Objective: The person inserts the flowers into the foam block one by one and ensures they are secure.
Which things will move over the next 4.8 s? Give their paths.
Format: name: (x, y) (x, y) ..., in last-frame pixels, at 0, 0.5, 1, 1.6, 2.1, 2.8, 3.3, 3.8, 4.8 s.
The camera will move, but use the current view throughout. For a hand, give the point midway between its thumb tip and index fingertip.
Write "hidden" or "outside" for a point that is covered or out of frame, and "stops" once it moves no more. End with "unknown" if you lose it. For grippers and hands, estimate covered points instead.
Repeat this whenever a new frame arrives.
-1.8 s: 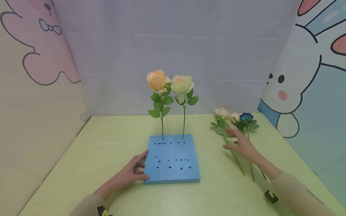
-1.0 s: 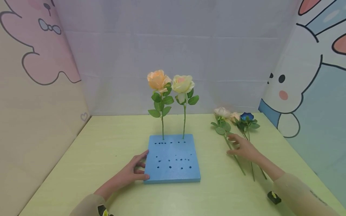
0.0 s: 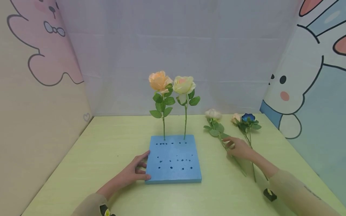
pale pink-white rose: (217, 131) (216, 131) (215, 117) (217, 108) (215, 103) (189, 104) (182, 106) (167, 107) (160, 108)
right hand: (224, 147) (221, 145) (218, 136) (216, 130) (213, 130) (186, 137) (174, 138) (162, 138) (154, 140)

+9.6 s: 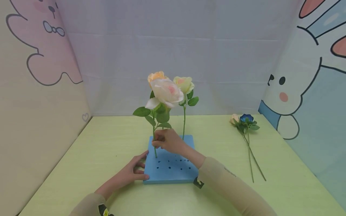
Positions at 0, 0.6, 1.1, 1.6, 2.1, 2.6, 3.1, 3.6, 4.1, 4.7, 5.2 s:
blue rose: (248, 132) (248, 132) (248, 132) (248, 132) (248, 132) (248, 132) (248, 132) (247, 132) (243, 132) (232, 125) (226, 115)
peach rosebud: (242, 134) (242, 134) (242, 134) (242, 134) (242, 134) (242, 134) (242, 134) (240, 135) (237, 135) (226, 137) (221, 135)
right hand: (154, 145) (157, 142) (182, 134) (209, 133) (231, 136) (242, 139) (246, 147) (246, 151) (246, 152) (238, 149) (227, 143)

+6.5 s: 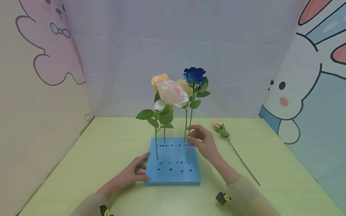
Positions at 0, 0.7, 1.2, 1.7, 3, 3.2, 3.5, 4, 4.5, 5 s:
blue rose: (193, 101) (189, 100) (188, 103) (184, 105) (182, 107) (182, 108) (183, 108) (183, 110) stops
right hand: (186, 133) (182, 132) (179, 135) (177, 137) (176, 141) (175, 141) (175, 142) (175, 144) stops

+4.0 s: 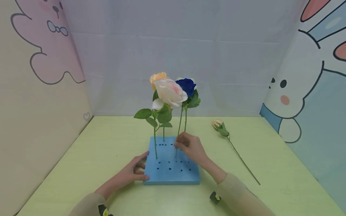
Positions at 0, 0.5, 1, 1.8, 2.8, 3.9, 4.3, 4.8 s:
right hand: (174, 143) (174, 145) (174, 145) (174, 145) (173, 145) (173, 145) (178, 141) (190, 139)

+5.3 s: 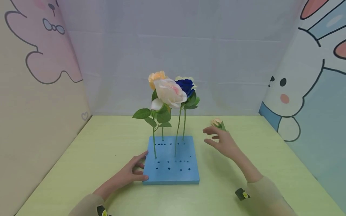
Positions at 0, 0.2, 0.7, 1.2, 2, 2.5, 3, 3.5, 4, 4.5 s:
peach rosebud: (221, 126) (221, 126) (221, 126) (221, 126) (221, 126) (221, 126) (221, 126) (221, 126) (226, 139) (223, 138)
right hand: (203, 135) (207, 135) (216, 134) (223, 133) (226, 135) (227, 139) (230, 146) (230, 148) stops

